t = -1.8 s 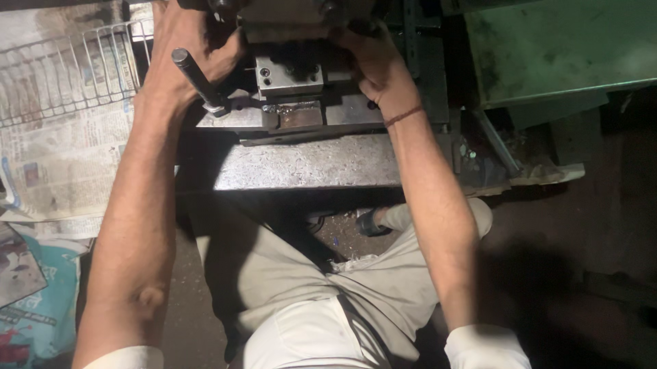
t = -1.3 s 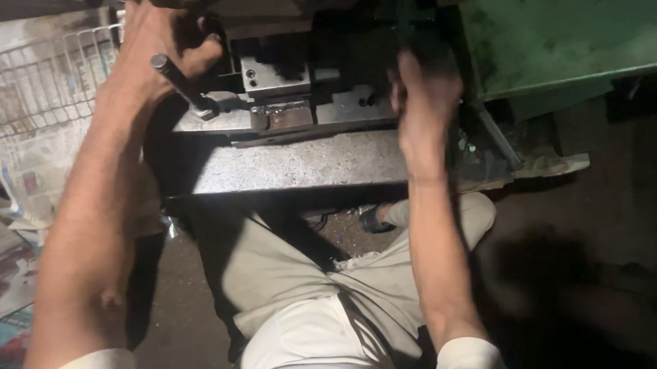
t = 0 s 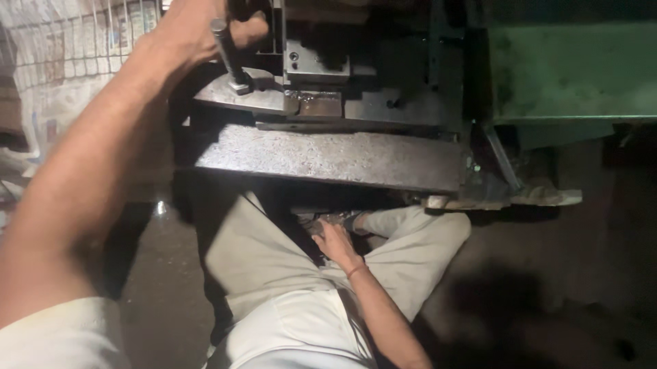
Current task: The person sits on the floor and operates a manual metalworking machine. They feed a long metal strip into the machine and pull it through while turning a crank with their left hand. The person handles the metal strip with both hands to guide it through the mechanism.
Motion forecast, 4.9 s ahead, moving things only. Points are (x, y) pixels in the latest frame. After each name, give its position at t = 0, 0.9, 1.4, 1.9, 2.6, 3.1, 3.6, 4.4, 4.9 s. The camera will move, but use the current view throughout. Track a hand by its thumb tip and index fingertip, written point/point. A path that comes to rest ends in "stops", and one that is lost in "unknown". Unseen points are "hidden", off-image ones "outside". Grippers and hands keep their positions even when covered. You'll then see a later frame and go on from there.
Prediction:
ladder-like punched metal strip: (72, 36) (70, 59) (69, 66) (69, 65) (60, 63) (53, 62) (56, 63) (51, 52) (47, 49)
left hand: (259, 27)/(245, 14) (275, 7)/(261, 25) (272, 8)/(258, 28) (266, 19)/(259, 29) unknown
right hand: (315, 237)/(317, 220) (322, 240)/(329, 221) stops

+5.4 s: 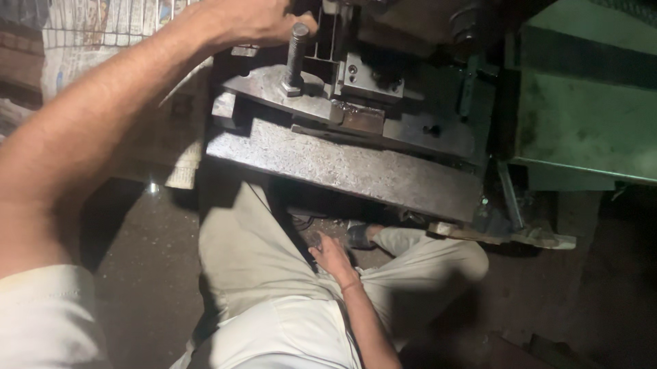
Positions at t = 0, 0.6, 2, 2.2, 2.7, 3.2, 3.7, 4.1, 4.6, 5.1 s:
ladder-like punched metal strip: (77, 23) (72, 10) (38, 10) (22, 11) outside (118, 35) (221, 121) (272, 159) (260, 177) (209, 175)
left hand: (312, 23)/(290, 12) (286, 7)/(272, 24) (200, 7)/outside (203, 31)/outside (194, 52)/outside outside (101, 126)/(142, 133) (136, 123)/(150, 127) (109, 127)/(129, 119) (61, 153)/(77, 138)
right hand: (312, 249)/(319, 231) (311, 249)/(320, 230) (303, 244)/(306, 232) (293, 231)/(295, 213) (156, 91)/(173, 23) (224, 51)/(212, 8) (399, 227)/(387, 185) (508, 275)/(491, 261) (451, 273)/(465, 239) (433, 247)/(445, 225)

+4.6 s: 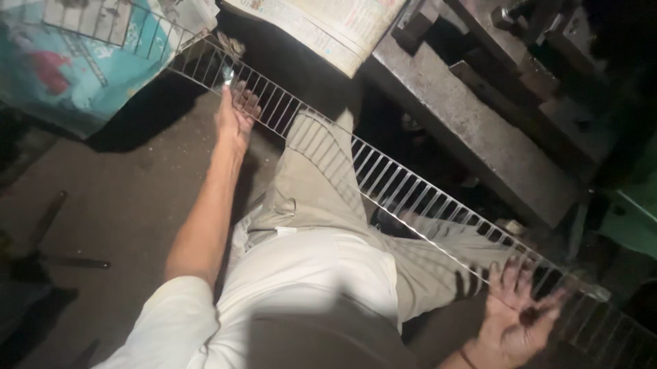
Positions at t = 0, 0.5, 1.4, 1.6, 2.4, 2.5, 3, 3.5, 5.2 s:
ladder-like punched metal strip: (364, 169) (329, 154) (352, 183) (366, 217) (523, 292) (548, 280) outside outside hidden
left hand: (226, 87)/(243, 84) (219, 97)/(224, 88) (157, 101)/(206, 87) (187, 121)/(219, 119) (577, 172)/(558, 190) (643, 184)/(614, 195) outside outside (646, 194)/outside
right hand: (555, 314)/(571, 284) (519, 284)/(533, 265) (552, 314)/(548, 301) (533, 335)/(531, 326) outside outside outside outside (647, 253)/(644, 250)

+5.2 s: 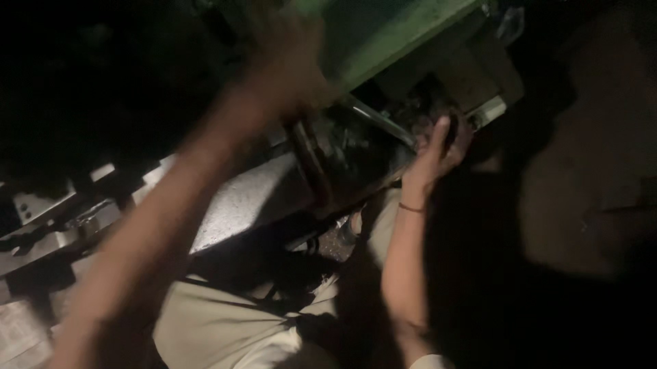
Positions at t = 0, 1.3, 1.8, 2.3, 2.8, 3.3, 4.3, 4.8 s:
long rusty sheet metal strip: hidden (426, 37) (402, 47) (400, 116) (333, 97) (414, 18) (344, 14) (342, 31)
left hand: (354, 109)/(324, 31) (274, 223)/(277, 198) (257, 201)/(271, 185) (278, 251)/(260, 208) (214, 218)/(249, 202) (263, 124)/(282, 110) (206, 133)/(217, 122) (209, 134)/(221, 133)
right hand: (446, 118)/(453, 106) (358, 88)/(349, 77) (384, 68)/(362, 64) (377, 93)/(375, 116) (363, 105)/(342, 93) (433, 11)/(420, 7) (337, 57)/(325, 31) (305, 83)/(318, 39)

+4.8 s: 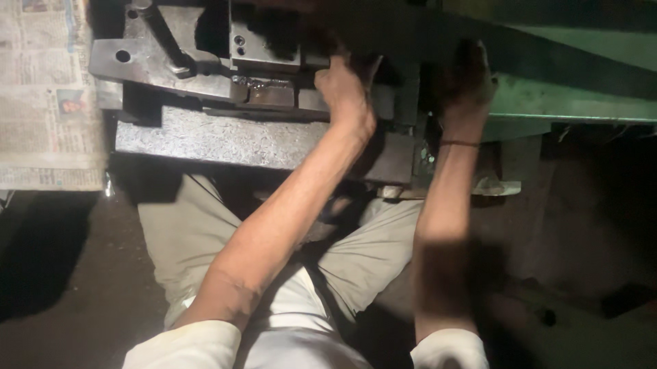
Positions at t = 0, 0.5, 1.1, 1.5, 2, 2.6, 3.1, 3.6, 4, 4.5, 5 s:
long rusty sheet metal strip: (488, 46) (486, 48) (487, 44) (485, 48) (486, 50) (463, 54) (457, 61) (501, 63) (503, 56) stops
left hand: (339, 50)/(350, 57) (337, 45)/(348, 61) (342, 54)/(349, 65) (339, 51)/(345, 63) (336, 55)/(345, 63) (310, 69)/(318, 61) (319, 69)/(329, 61) (351, 62)/(364, 64) (356, 79)/(367, 75) (357, 67)/(365, 66) (361, 73)/(361, 68)
right hand: (435, 65)/(468, 40) (434, 64)/(464, 42) (443, 57)/(463, 35) (442, 61)/(464, 39) (433, 63)/(460, 43) (414, 71)/(431, 50) (407, 73)/(422, 50) (455, 72)/(473, 53) (462, 68)/(476, 50) (446, 69)/(479, 47) (452, 64)/(483, 42)

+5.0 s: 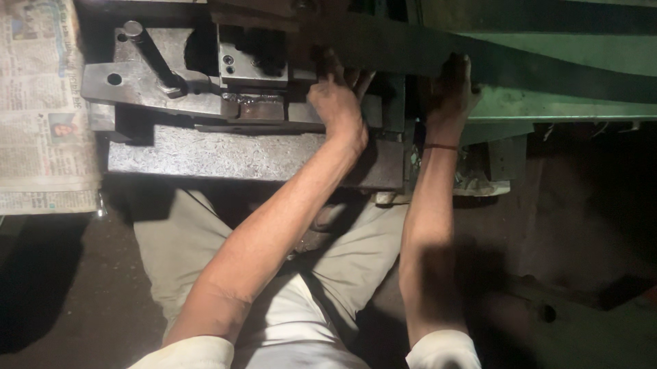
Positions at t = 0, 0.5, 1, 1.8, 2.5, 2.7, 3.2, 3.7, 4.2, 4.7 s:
long rusty sheet metal strip: (472, 58) (469, 56) (468, 53) (468, 55) (464, 49) (462, 50) (462, 51) (459, 55) stops
left hand: (341, 79)/(341, 74) (332, 69)/(343, 77) (344, 77)/(340, 69) (340, 57)/(339, 47) (327, 67)/(338, 71) (326, 65)/(341, 75) (327, 62)/(346, 57) (335, 67)/(347, 73) (344, 73)/(352, 71) (350, 55)/(361, 55)
right hand: (427, 70)/(455, 49) (429, 69)/(453, 48) (430, 69)/(447, 50) (466, 76)/(479, 55) (488, 64)/(485, 45) (463, 71)/(474, 51) (487, 60)/(482, 45) (468, 72)/(474, 52) (463, 74)/(474, 58) (481, 77)/(489, 59)

